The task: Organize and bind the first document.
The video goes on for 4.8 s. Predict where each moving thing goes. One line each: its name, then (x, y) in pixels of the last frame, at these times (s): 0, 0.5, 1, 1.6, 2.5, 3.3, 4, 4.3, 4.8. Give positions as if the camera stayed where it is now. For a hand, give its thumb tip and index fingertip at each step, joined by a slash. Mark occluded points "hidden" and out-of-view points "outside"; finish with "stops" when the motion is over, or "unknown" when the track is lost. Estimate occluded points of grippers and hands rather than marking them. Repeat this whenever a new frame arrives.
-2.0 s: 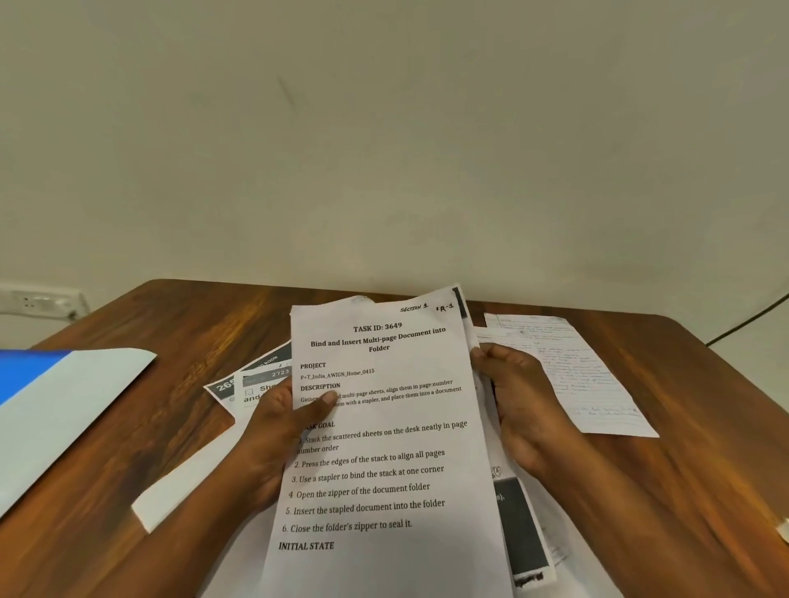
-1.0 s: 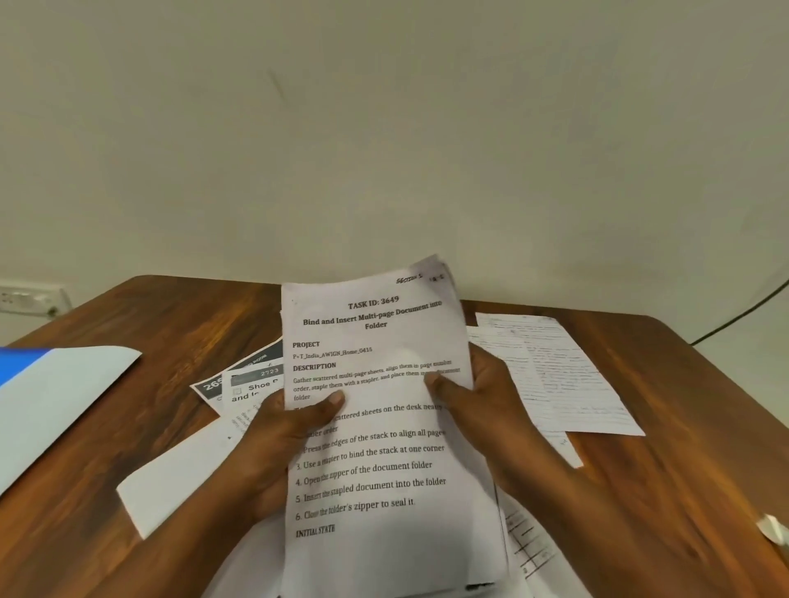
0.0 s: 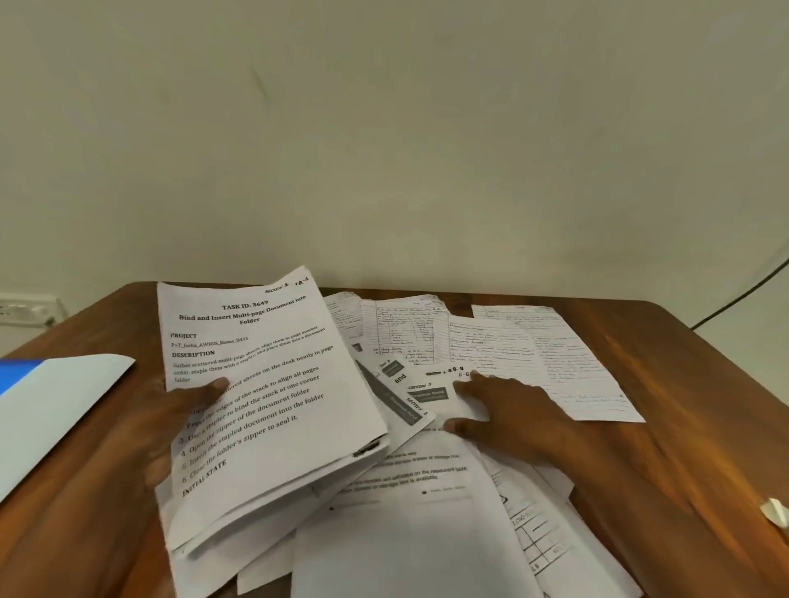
stack of printed pages titled Task ID 3649: (261, 401) (261, 416) (264, 419) (261, 416) (253, 425) stops
Curtain Tie-back sheet: (351, 475) (351, 475) (364, 433) (362, 498) (303, 539) (319, 537) (322, 537) (304, 539) (302, 544)
napkins instruction sheet: (413, 506) (434, 503) (440, 512) (440, 512) (438, 508) (413, 523) (405, 529) (383, 542) (378, 549)
sheet with rack diagrams and parts table: (530, 512) (530, 512) (530, 512) (530, 512) (530, 512) (530, 512) (490, 509) (470, 548) (461, 524)
left hand: (233, 387)/(230, 371) (228, 406)/(228, 391) (235, 407)/(233, 388) (233, 403)/(232, 387) (224, 410)/(223, 396) (230, 411)/(227, 399) (230, 415)/(231, 401) (231, 411)/(229, 403) (228, 410)/(226, 398)
right hand: (442, 419)/(454, 372) (463, 422)/(475, 371) (431, 422)/(437, 390) (450, 423)/(430, 398) (420, 437)/(444, 383) (415, 426)/(445, 378) (404, 436)/(447, 391) (385, 463)/(382, 390) (393, 454)/(429, 382)

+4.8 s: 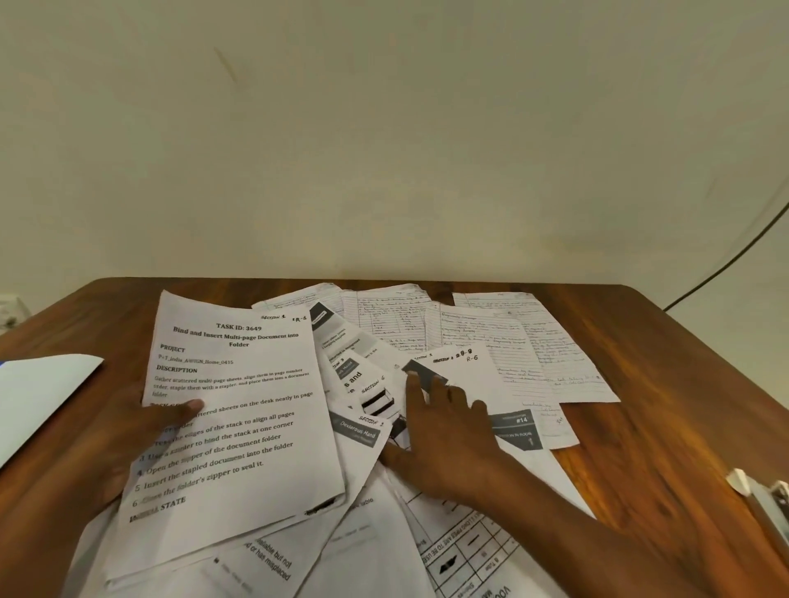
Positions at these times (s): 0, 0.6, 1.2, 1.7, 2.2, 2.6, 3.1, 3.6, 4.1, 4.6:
dark-banded sheet numbered 14: (536, 469) (564, 502) (560, 490) (549, 491) stops
blinkit logo sheet: (475, 376) (475, 376) (475, 376) (475, 376) (475, 376) (457, 368) (466, 387) (496, 385) (542, 400) (549, 401)
right hand: (376, 445)/(412, 371) (502, 440)/(494, 402) (545, 386)/(539, 364) (475, 375)/(490, 343) (396, 441)/(409, 394) (435, 387)/(481, 346) (460, 379)/(482, 378) (503, 361)/(514, 349) (535, 354)/(541, 338) (545, 351)/(542, 335)

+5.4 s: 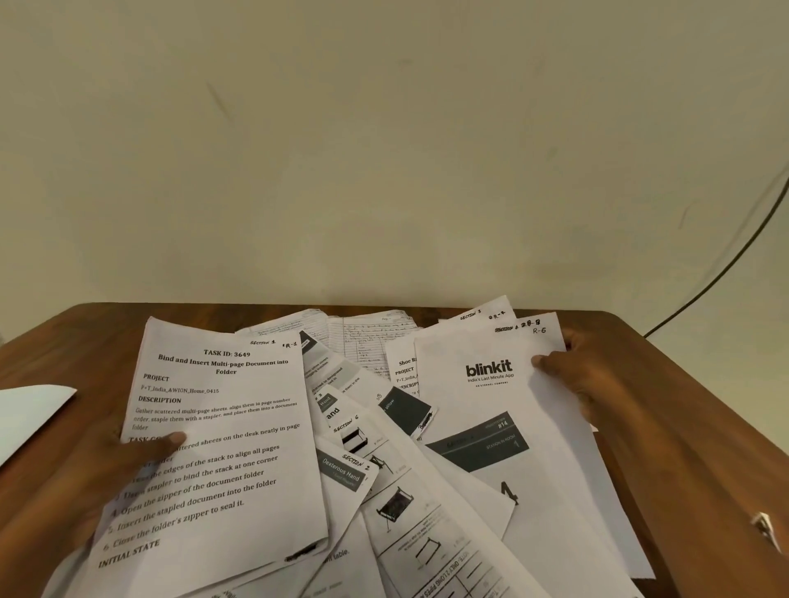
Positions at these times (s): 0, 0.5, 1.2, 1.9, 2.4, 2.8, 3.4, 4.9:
stack of printed pages titled Task ID 3649: (210, 454) (207, 449) (193, 438) (145, 442) (152, 443) (158, 443) (168, 441) (276, 473)
sheet with rack diagrams and parts table: (429, 551) (429, 551) (429, 551) (430, 554) (451, 535) (489, 512) (493, 509) (464, 524)
blinkit logo sheet: (530, 432) (546, 439) (525, 444) (507, 445) stops
Shoe Rack task text sheet: (413, 364) (449, 381) (433, 393) (454, 363) stops
left hand: (184, 440)/(183, 421) (182, 436)/(177, 429) (161, 428)/(155, 409) (101, 435)/(93, 419) (108, 438)/(101, 422) (114, 436)/(108, 421) (129, 433)/(124, 415) (242, 458)/(250, 435)
right hand: (534, 361)/(532, 341) (566, 364)/(567, 334) (498, 368)/(512, 328) (392, 478)/(398, 434) (411, 463)/(413, 427) (447, 439)/(449, 412) (408, 442)/(433, 380) (370, 406)/(384, 372)

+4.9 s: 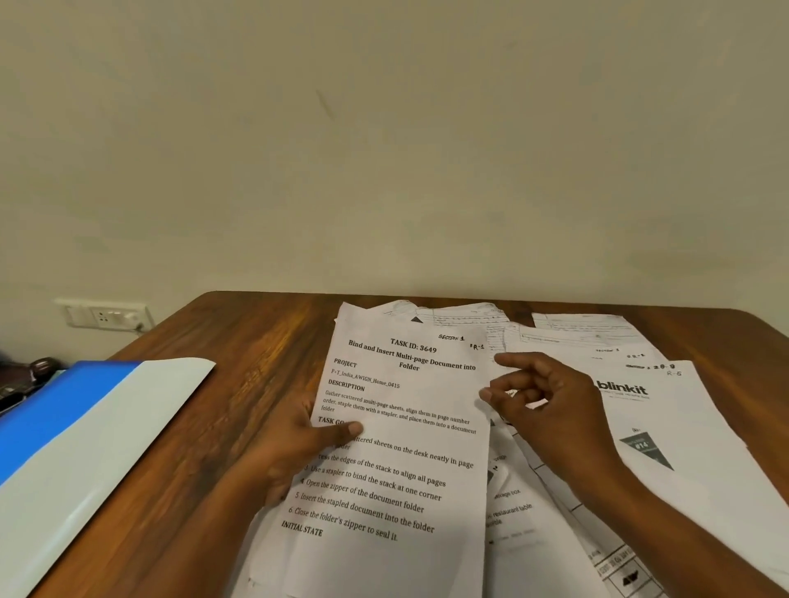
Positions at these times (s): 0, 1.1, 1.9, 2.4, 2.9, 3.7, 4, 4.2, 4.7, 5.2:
stack of printed pages titled Task ID 3649: (388, 450) (392, 458) (363, 468) (372, 459) (373, 452) (377, 452) (375, 452) (366, 446) (340, 438) (353, 447)
left hand: (359, 433)/(363, 413) (365, 439)/(369, 415) (332, 433)/(344, 406) (342, 431)/(350, 407) (351, 426)/(347, 403) (344, 422)/(348, 393) (342, 421)/(345, 395) (346, 419)/(339, 390) (314, 408)/(314, 383) (324, 410)/(326, 384)
right hand: (481, 395)/(495, 362) (491, 394)/(507, 365) (529, 366)/(525, 364) (527, 364)/(518, 360) (527, 371)/(538, 349) (500, 384)/(515, 398) (501, 385)/(517, 397) (515, 368)/(508, 380) (533, 363)/(519, 372) (507, 374)/(509, 360)

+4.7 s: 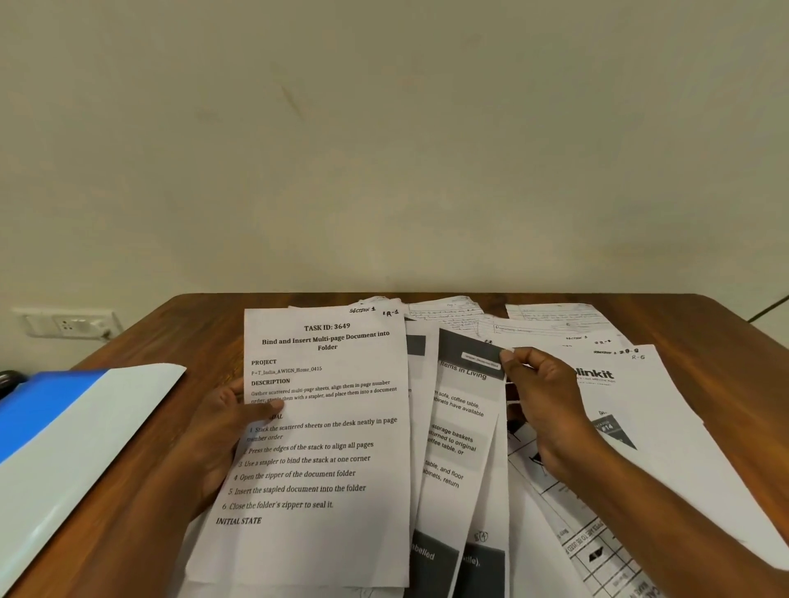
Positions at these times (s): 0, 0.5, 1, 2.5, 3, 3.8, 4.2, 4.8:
stack of printed pages titled Task ID 3649: (314, 438) (327, 446) (351, 463) (395, 433) (333, 421) (251, 405) (240, 404) (229, 399)
sheet with rack diagrams and parts table: (562, 506) (562, 506) (562, 506) (562, 506) (562, 506) (590, 493) (589, 485) (567, 475)
dark-banded sheet numbered 14: (613, 433) (613, 433) (613, 433) (613, 433) (688, 520) (659, 500) stops
left hand: (287, 409)/(287, 384) (298, 411)/(300, 384) (312, 412)/(320, 394) (365, 442)/(371, 401) unknown
right hand: (503, 354)/(490, 364) (478, 366)/(480, 352) (446, 381)/(452, 348) (437, 402)/(451, 366) (574, 402)/(581, 370) (554, 430)/(559, 411) (554, 427)/(565, 410) (535, 411)/(548, 401)

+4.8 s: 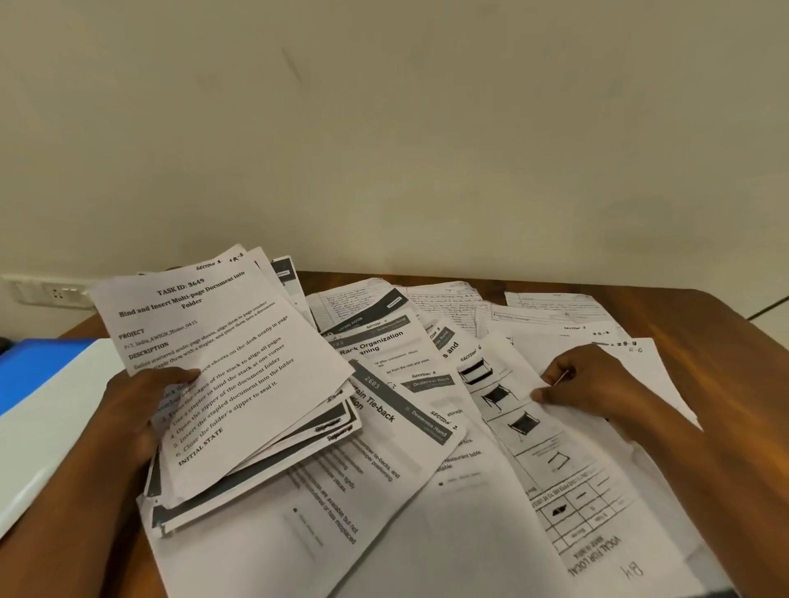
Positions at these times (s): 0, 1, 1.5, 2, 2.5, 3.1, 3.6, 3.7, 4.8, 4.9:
stack of printed pages titled Task ID 3649: (219, 372) (232, 375) (239, 379) hidden hidden hidden hidden hidden hidden hidden
sheet with rack diagrams and parts table: (558, 461) (541, 455) (570, 458) stops
left hand: (202, 375)/(191, 358) (213, 379)/(207, 363) (213, 376)/(218, 368) unknown
right hand: (529, 398)/(543, 388) (500, 423)/(494, 357) (533, 390)/(506, 388) unknown

